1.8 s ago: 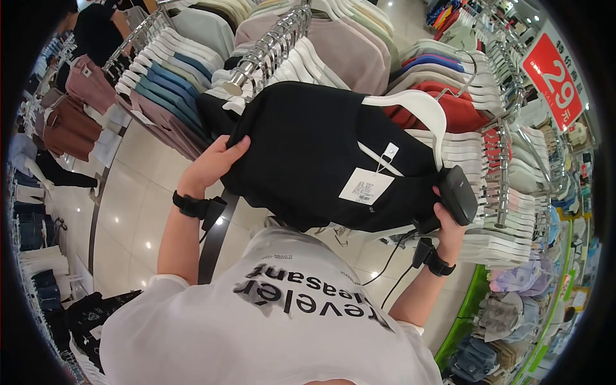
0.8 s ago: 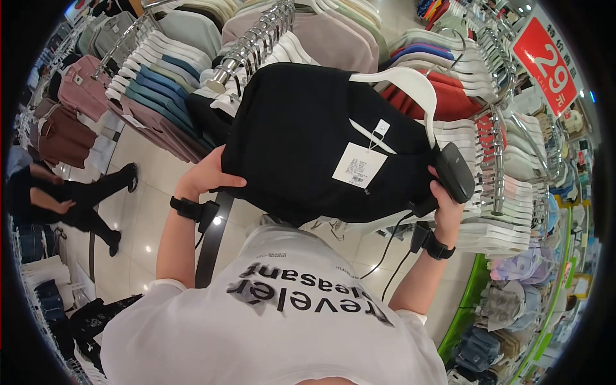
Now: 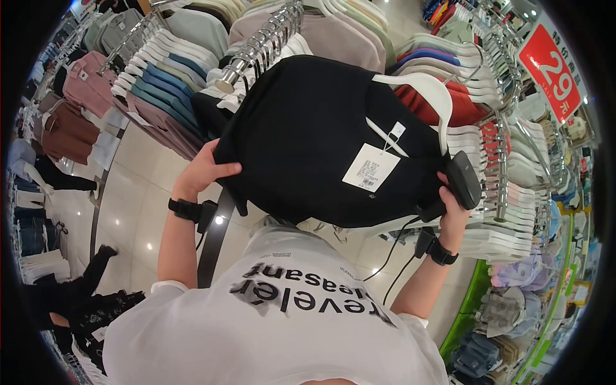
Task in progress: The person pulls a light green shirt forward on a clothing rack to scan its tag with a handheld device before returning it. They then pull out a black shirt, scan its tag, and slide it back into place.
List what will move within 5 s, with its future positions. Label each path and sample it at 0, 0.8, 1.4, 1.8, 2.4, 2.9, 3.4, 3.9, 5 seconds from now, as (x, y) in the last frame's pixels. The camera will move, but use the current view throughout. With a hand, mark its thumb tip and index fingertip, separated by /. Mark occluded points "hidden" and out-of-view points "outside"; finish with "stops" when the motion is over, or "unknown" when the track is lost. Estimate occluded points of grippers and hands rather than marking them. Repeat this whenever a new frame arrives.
black T-shirt on white hanger: (327, 144) (326, 149) (327, 159) (325, 178) (337, 180) (338, 164) stops
black handheld scanner: (463, 180) (467, 186) (461, 206) (458, 219) (453, 196) (418, 206) (431, 211) (437, 211) (459, 234)
left hand: (241, 166)/(244, 143) (229, 149)/(236, 150) (217, 133)/(216, 124) (261, 134)/(245, 111) (260, 131)/(228, 126) (260, 108)/(224, 108) (257, 100)/(222, 101) (256, 98)/(217, 99) (260, 94)/(222, 97)
right hand: (440, 190)/(452, 167) (443, 196)/(457, 173) (433, 213)/(443, 197) (427, 226)/(442, 199) (424, 210)/(439, 186) (393, 222)/(407, 197) (407, 228)/(415, 202) (412, 228)/(419, 202) (439, 244)/(451, 231)

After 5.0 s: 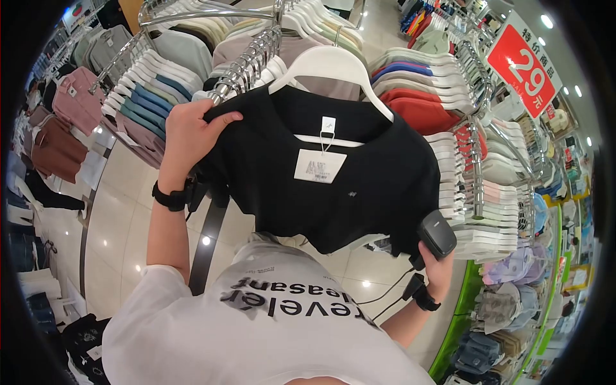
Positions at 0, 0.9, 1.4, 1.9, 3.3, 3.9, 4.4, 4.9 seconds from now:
black T-shirt on white hanger: (314, 175) (313, 171) (314, 172) (315, 183) (247, 208) (244, 204) stops
black handheld scanner: (437, 235) (352, 219) (356, 219) (414, 220) (335, 217) (310, 217) (303, 219) (304, 223)
left hand: (241, 117)/(208, 121) (245, 115)/(209, 119) (249, 116)/(211, 121) (244, 134)/(206, 134) (168, 170)/(148, 167) (175, 172)/(156, 168) (177, 169)/(162, 164) (180, 165)/(166, 157)
right hand: (418, 246)/(429, 233) (335, 232)/(342, 225) (340, 228)/(344, 221) (389, 224)/(410, 213) (317, 241)/(317, 219) (294, 234)/(296, 218) (287, 235)/(290, 220) (287, 234)/(293, 219)

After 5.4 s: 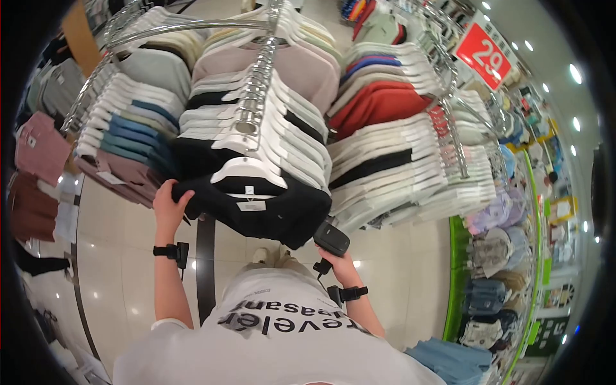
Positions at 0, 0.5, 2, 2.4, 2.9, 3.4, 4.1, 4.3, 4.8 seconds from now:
black T-shirt on white hanger: (255, 210) (253, 204) (304, 210) stops
black handheld scanner: (331, 239) (363, 250) (452, 248) (464, 227) (466, 215) (469, 215) (476, 210) (479, 206) (484, 196)
left hand: (190, 191)/(176, 183) (193, 188)/(181, 178) (447, 184)/(442, 161) (448, 166)/(444, 157) (442, 164)/(441, 157) (444, 163)/(442, 157) (443, 163)/(443, 156) (444, 163)/(444, 152) (443, 164)/(443, 150)
right hand: (321, 250)/(322, 238) (352, 260)/(354, 250) (445, 252)/(444, 248) (457, 230)/(458, 227) (459, 219)/(460, 215) (463, 218)/(463, 214) (469, 212)/(468, 209) (472, 209)/(472, 205) (478, 201)/(479, 198)

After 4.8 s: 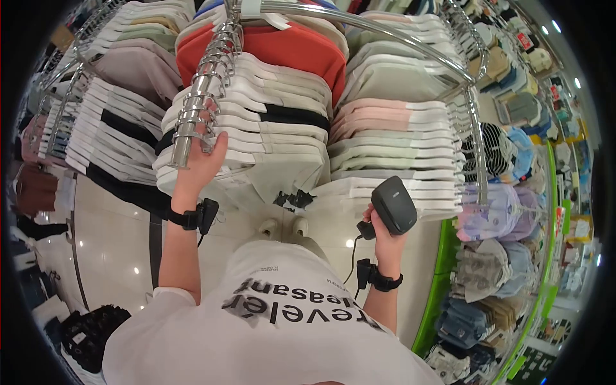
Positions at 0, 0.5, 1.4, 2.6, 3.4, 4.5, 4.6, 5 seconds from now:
black handheld scanner: (394, 205) (415, 197) (411, 181) (329, 177) (337, 160) (343, 175) (338, 177) (330, 184)
left hand: (221, 136)/(211, 111) (231, 131)/(206, 126) (236, 136)/(205, 122) (232, 144)/(209, 119) (229, 157)/(210, 121) (233, 148)/(211, 120) (234, 145)/(211, 119) (231, 143)/(210, 122)
right hand: (371, 212)/(376, 206) (396, 203)/(396, 199) (396, 187)/(398, 180) (320, 193)/(319, 182) (327, 174)/(324, 162) (330, 189)/(329, 176) (324, 193)/(326, 179) (320, 200)/(321, 187)

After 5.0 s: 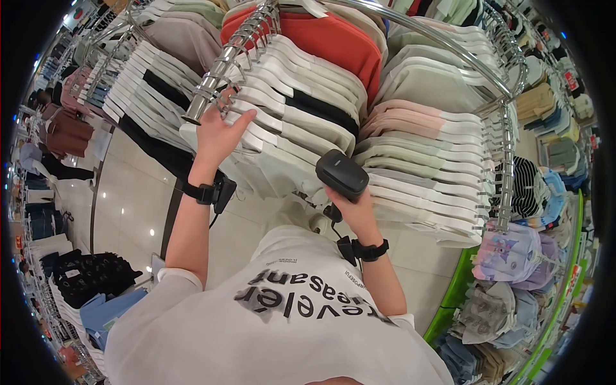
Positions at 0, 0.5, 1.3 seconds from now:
light green shirts on white hangers: (269, 169) (265, 173) (254, 186)
left hand: (251, 113)/(235, 91) (251, 129)/(231, 89) (241, 142)/(221, 103)

